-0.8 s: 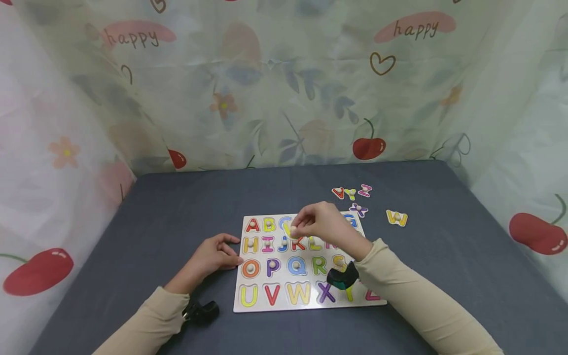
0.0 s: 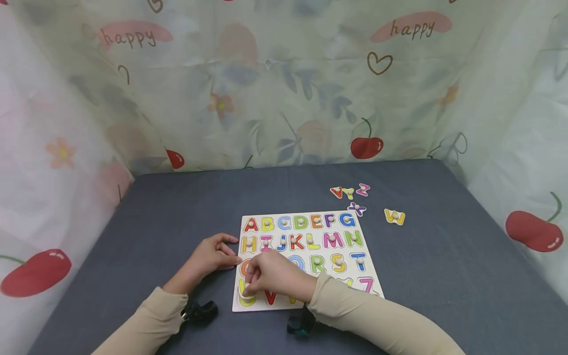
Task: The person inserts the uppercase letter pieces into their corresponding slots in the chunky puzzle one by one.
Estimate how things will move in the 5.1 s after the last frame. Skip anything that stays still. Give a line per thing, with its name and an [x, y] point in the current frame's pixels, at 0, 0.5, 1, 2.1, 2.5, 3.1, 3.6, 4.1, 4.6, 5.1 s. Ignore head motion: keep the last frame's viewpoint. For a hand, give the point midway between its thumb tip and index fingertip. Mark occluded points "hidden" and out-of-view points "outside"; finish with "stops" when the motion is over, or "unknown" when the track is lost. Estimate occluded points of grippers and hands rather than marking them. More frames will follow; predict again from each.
right hand: [248, 286] [246, 290] [246, 292] [246, 292] [246, 290] [292, 230] [337, 176] [338, 183] [336, 189] [335, 189]

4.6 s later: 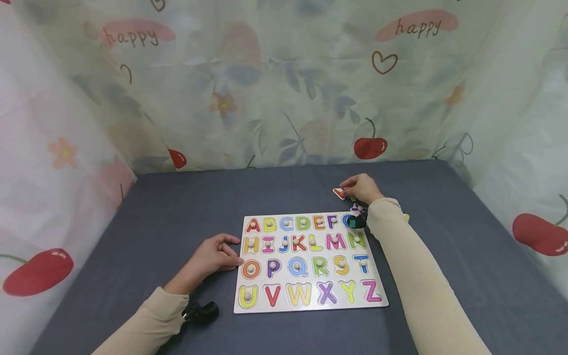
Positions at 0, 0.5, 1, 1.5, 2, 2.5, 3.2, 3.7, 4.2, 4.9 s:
red letter V piece: [340, 193] [339, 192] [323, 183] [301, 220] [277, 274] [270, 294] stops
right hand: [339, 189] [338, 189] [324, 183] [303, 220] [279, 271] [272, 288] [272, 290] [274, 282] [331, 210] [392, 207]

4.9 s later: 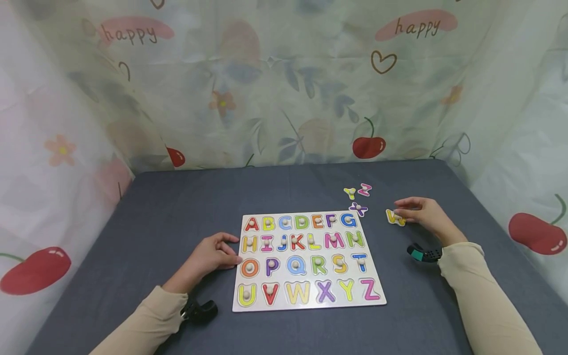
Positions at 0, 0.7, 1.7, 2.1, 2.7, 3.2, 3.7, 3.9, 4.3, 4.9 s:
orange-yellow letter W piece: [396, 218] [394, 217] [309, 256] [294, 293] stops
right hand: [390, 206] [390, 215] [311, 254] [297, 291] [297, 291] [297, 290] [297, 291] [296, 289] [330, 214] [357, 196]

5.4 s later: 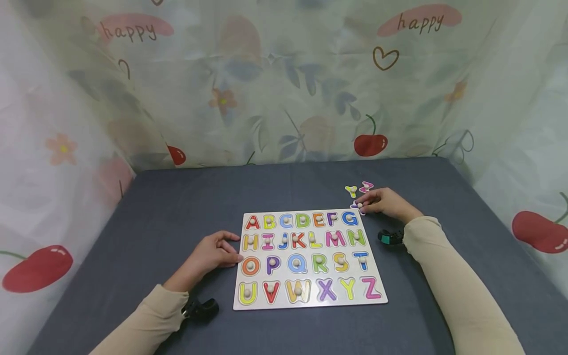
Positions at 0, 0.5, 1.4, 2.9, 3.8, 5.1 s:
purple letter X piece: [359, 207] [361, 202] [330, 250] [324, 290] stops
right hand: [356, 205] [358, 200] [330, 248] [323, 287] [326, 273] [349, 191]

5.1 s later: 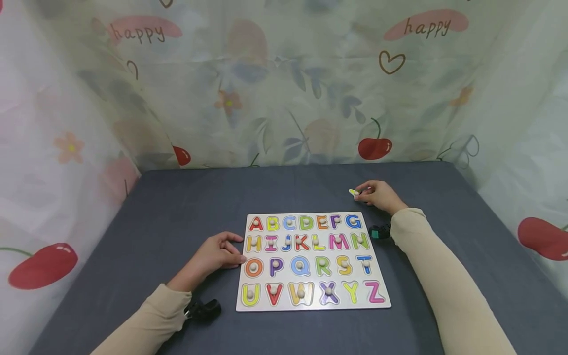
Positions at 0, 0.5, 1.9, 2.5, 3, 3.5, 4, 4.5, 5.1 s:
yellow-green letter Y piece: [355, 193] [356, 194] [349, 283] [348, 293] stops
right hand: [353, 193] [355, 194] [349, 279] [349, 291] [348, 293] [347, 293] [361, 222] [367, 185] [365, 191]

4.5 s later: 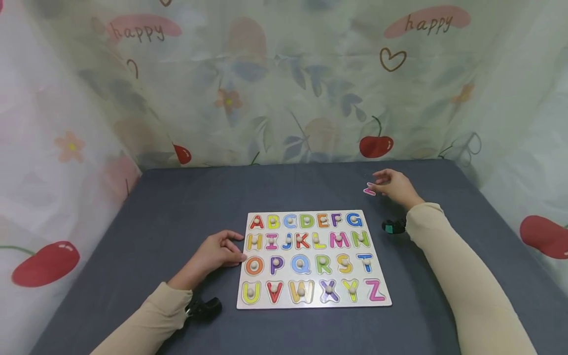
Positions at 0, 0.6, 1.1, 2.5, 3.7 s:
pink letter Z piece: [370, 189] [370, 189] [371, 183] [373, 283] [374, 291]
right hand: [367, 181] [366, 188] [367, 180] [368, 281] [366, 288]

